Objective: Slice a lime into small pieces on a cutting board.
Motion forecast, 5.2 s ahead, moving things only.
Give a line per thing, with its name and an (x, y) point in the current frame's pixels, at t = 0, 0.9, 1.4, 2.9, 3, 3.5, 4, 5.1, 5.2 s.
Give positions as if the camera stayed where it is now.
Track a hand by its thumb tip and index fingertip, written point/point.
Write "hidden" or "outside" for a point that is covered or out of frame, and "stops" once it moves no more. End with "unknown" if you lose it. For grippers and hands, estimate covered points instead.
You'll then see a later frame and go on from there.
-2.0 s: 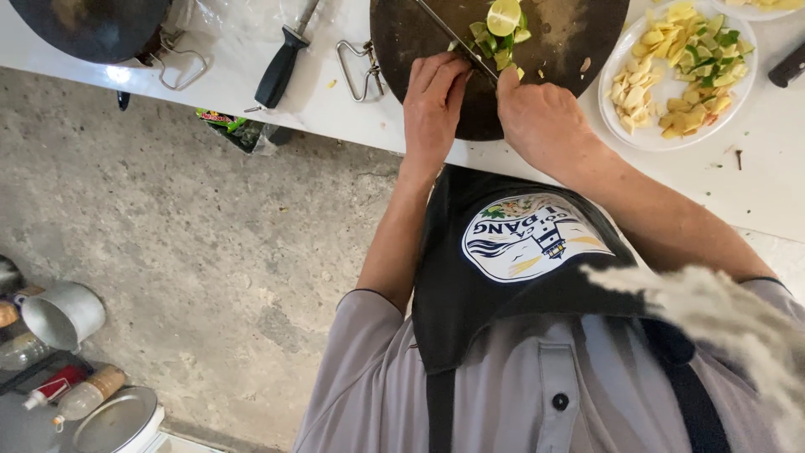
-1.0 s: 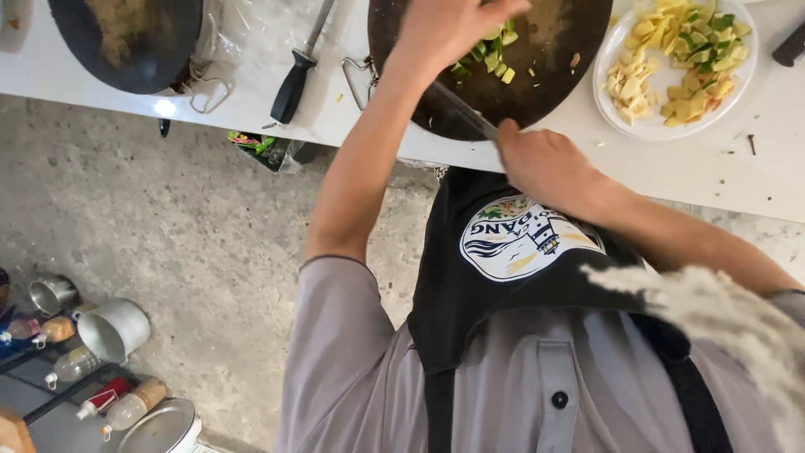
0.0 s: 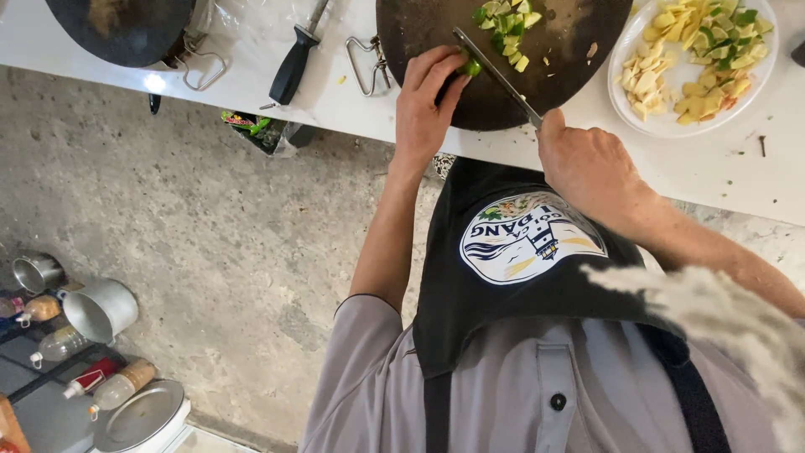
cleaver with wooden handle: (506, 84) (505, 85) (470, 53) (506, 84) (508, 88) (506, 55) (502, 86) stops
left hand: (466, 78)/(462, 57) (466, 74)/(463, 59) (466, 75)/(465, 63) (468, 73)/(461, 45) (459, 75)/(455, 49) (486, 62)/(481, 42) (459, 76)/(450, 49) (459, 69)/(449, 49) (453, 69)/(450, 51)
right hand: (548, 142)/(566, 140) (556, 145)/(563, 141) (520, 118)/(523, 110) (551, 153)/(559, 142) (557, 154)/(561, 139) (549, 125)/(558, 114) (558, 139)/(563, 129) (559, 144)/(568, 138) (559, 147)/(566, 139)

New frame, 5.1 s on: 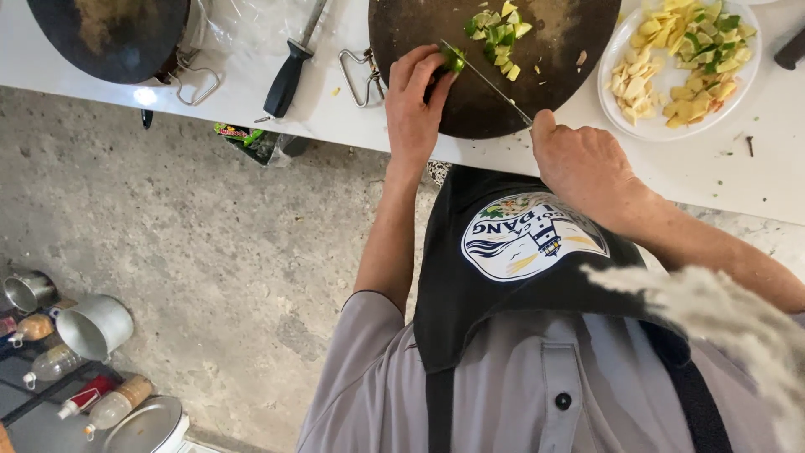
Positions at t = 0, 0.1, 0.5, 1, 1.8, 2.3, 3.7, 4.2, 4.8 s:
cleaver with wooden handle: (496, 91) (494, 92) (456, 57) (449, 46) (479, 86) (465, 71) (471, 89) (477, 96) (555, 71)
lime half: (452, 60) (449, 62) (450, 59) (447, 63) (442, 68) (442, 60) (432, 71) hidden hidden
left hand: (452, 75)/(441, 55) (446, 74)/(442, 58) (444, 73)/(443, 55) (446, 73)/(443, 53) (439, 75)/(435, 62) (435, 72)/(432, 59) (430, 77)/(426, 67) (430, 79)/(428, 68) (451, 39)/(438, 7)
right hand: (551, 145)/(560, 139) (552, 148)/(558, 140) (502, 109)/(505, 97) (495, 99)/(496, 85) (537, 143)/(542, 135) (515, 133)/(522, 119) (533, 148)/(534, 141) (524, 148)/(525, 136) (575, 137)/(594, 140)

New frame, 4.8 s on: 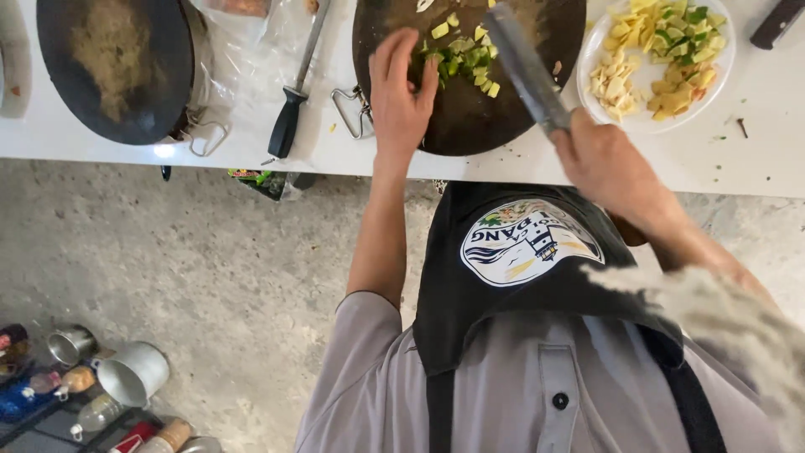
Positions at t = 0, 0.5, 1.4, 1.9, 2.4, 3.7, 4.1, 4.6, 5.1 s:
cleaver with wooden handle: (532, 78) (546, 88) (485, 100) (686, 39) outside (750, 29) (752, 37) (757, 38) (730, 51)
pile of chopped lime pieces: (463, 60) (483, 56) (439, 53) outside hidden hidden hidden hidden hidden
left hand: (431, 62)/(416, 36) (503, 101)/(453, 20) (456, 80)/(421, 24) outside outside outside (664, 1)/outside unknown
right hand: (561, 137)/(580, 137) (564, 129)/(579, 144) (502, 124)/(520, 131) (684, 79)/(694, 96) (753, 20)/(760, 39) (761, 68)/(765, 93) (760, 78)/(759, 102) (758, 71)/(758, 95) (719, 98)/(742, 111)

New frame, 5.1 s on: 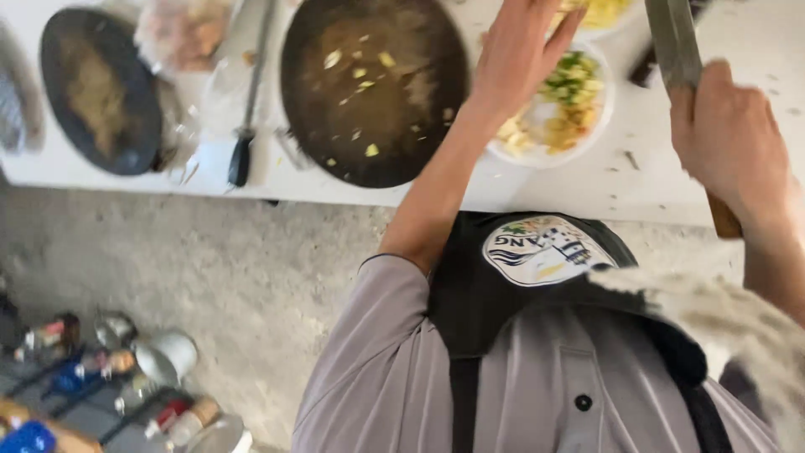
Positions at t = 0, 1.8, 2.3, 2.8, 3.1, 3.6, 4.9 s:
cleaver with wooden handle: (677, 48) (444, 133) (378, 138) (373, 153) (374, 160) (360, 148) (363, 140)
whole green lime: hidden hidden (273, 135) (334, 148) (334, 152) (337, 145) (344, 146)
right hand: (672, 95)/(700, 105) (482, 159)/(485, 143) (429, 162)/(437, 150) (418, 189)/(437, 184) (422, 193)/(436, 189) (412, 175)/(409, 164) (419, 173)/(416, 161)

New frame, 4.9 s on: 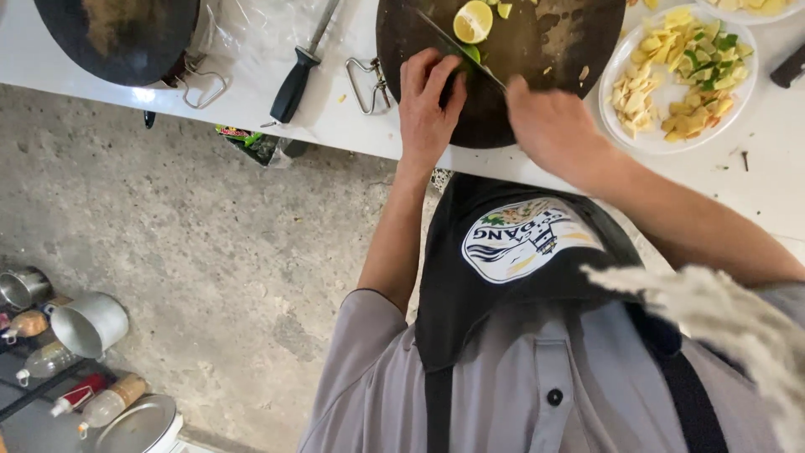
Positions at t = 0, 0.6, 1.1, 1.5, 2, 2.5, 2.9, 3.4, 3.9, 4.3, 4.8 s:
cleaver with wooden handle: (474, 60) (472, 69) (493, 79) (492, 94) (478, 68) (455, 51) (557, 70) (532, 98) (530, 103) (524, 94) (519, 87)
whole green lime: (465, 57) (465, 60) (466, 61) (465, 63) (477, 60) (473, 60) (478, 69) (478, 76) (473, 74) (473, 77) (462, 72)
left hand: (461, 80)/(456, 59) (455, 80)/(452, 65) (454, 78)/(449, 67) (451, 81)/(448, 70) (457, 85)/(452, 74) (473, 98)/(466, 76) (478, 93)/(463, 58) (482, 105)/(468, 58) (486, 95)/(462, 53) (491, 105)/(470, 50) (473, 95)/(450, 59)
right hand: (526, 116)/(529, 100) (525, 125)/(527, 111) (552, 142)/(556, 129) (551, 155)/(554, 141) (523, 135)/(526, 118) (501, 100)/(506, 88) (577, 131)/(601, 129) (560, 155)/(579, 156) (561, 157)/(577, 158) (556, 149)/(571, 150) (562, 147)/(574, 141)

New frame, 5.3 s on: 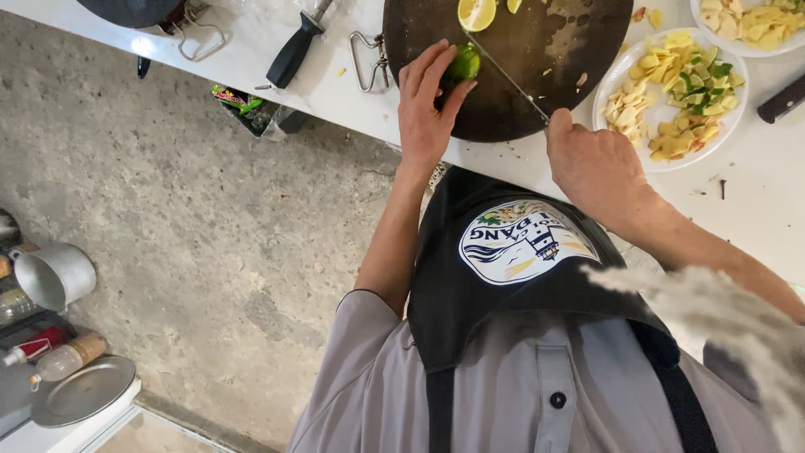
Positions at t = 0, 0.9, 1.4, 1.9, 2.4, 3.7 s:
cleaver with wooden handle: (514, 84) (481, 68) (502, 89) (480, 68) (502, 90) (496, 84)
left hand: (470, 83)/(455, 49) (462, 77)/(456, 56) (463, 80)/(456, 59) (463, 78)/(457, 58) (464, 80)/(456, 61) (467, 81)/(456, 66)
right hand: (563, 145)/(572, 141) (532, 119)/(536, 107) (559, 149)/(566, 140) (530, 123)/(534, 108) (555, 145)/(567, 140) (555, 143)/(562, 135)

